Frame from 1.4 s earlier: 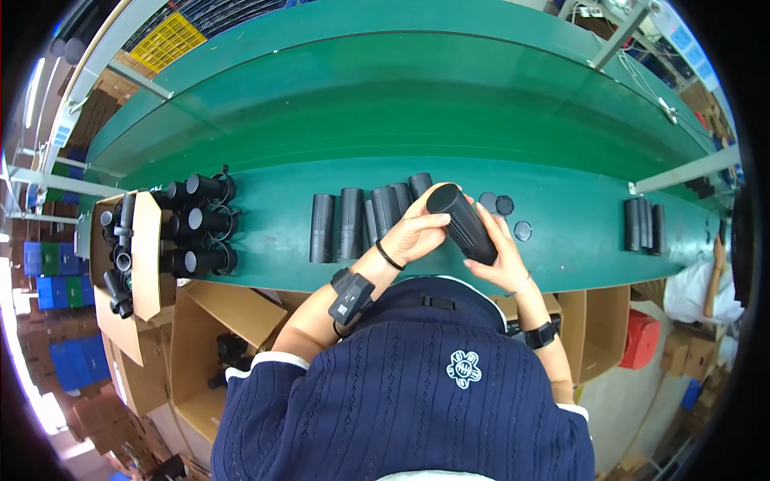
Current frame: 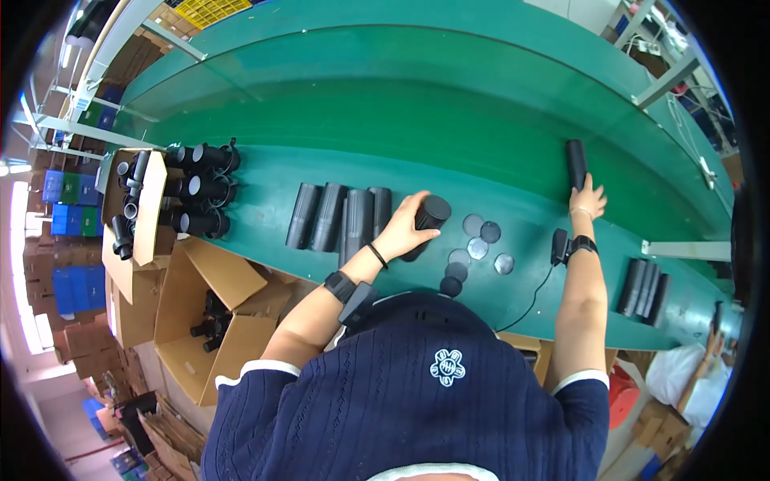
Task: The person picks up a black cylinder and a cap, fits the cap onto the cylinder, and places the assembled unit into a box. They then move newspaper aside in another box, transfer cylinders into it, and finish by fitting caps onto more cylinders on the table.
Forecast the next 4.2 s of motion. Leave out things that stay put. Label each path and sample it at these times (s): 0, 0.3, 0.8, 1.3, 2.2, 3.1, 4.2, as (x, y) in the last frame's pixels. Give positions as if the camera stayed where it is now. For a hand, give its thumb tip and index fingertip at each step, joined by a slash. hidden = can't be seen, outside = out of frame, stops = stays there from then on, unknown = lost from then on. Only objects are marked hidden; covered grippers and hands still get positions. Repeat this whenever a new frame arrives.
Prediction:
black ribbed cylinder: (576, 165) (604, 203) stops
black ribbed cylinder: (425, 226) (446, 231) (454, 259) (454, 276) (451, 263) (453, 266) (600, 182)
black ribbed cylinder: (359, 226) (359, 226) (359, 226) (359, 226) (359, 226) (359, 226) (399, 242)
left hand: (436, 233)/(429, 191) (452, 250)/(447, 210) (459, 278)/(453, 245) (457, 296)/(452, 263) (460, 279)/(453, 243) (456, 284)/(466, 244) (416, 257)/(416, 211)
right hand: (576, 187)/(590, 174) (466, 220)/(462, 204) (465, 264)/(458, 240) (474, 272)/(463, 255) (462, 259)/(459, 244) (446, 276)/(454, 228) (537, 175)/(541, 167)

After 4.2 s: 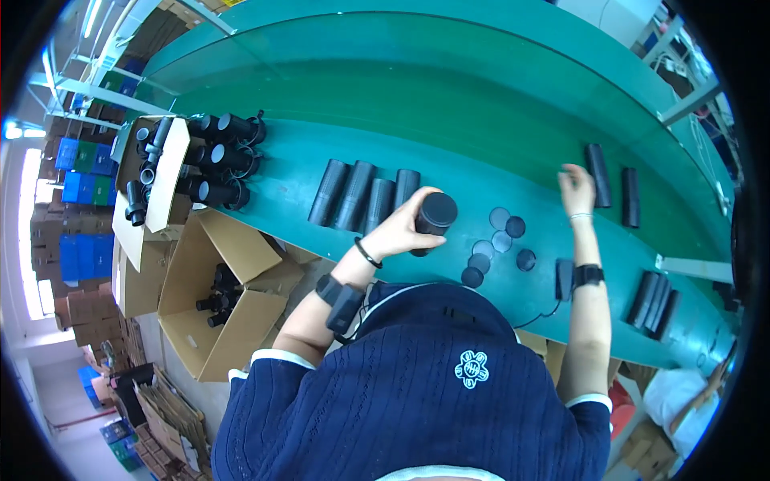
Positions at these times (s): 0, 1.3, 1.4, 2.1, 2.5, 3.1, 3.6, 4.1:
black ribbed cylinder: (431, 222) (580, 158) (581, 159) (577, 168) stops
black ribbed cylinder: (405, 196) (433, 210) (448, 214) (463, 244) (469, 225) (453, 229) (461, 231) (469, 237)
left hand: (443, 241)/(445, 195) (439, 219)/(438, 173) (448, 234)/(456, 197) (469, 258)/(472, 226) (480, 252)/(473, 205) (462, 244)/(459, 207) (462, 228)/(467, 208) (478, 255)/(470, 215)
right hand: (562, 172)/(566, 165) (576, 178)/(596, 169) (577, 180)/(595, 168) (478, 245)/(474, 227) (471, 249)/(472, 205) (468, 234)/(466, 206) (470, 228)/(468, 207) (474, 236)/(468, 213)

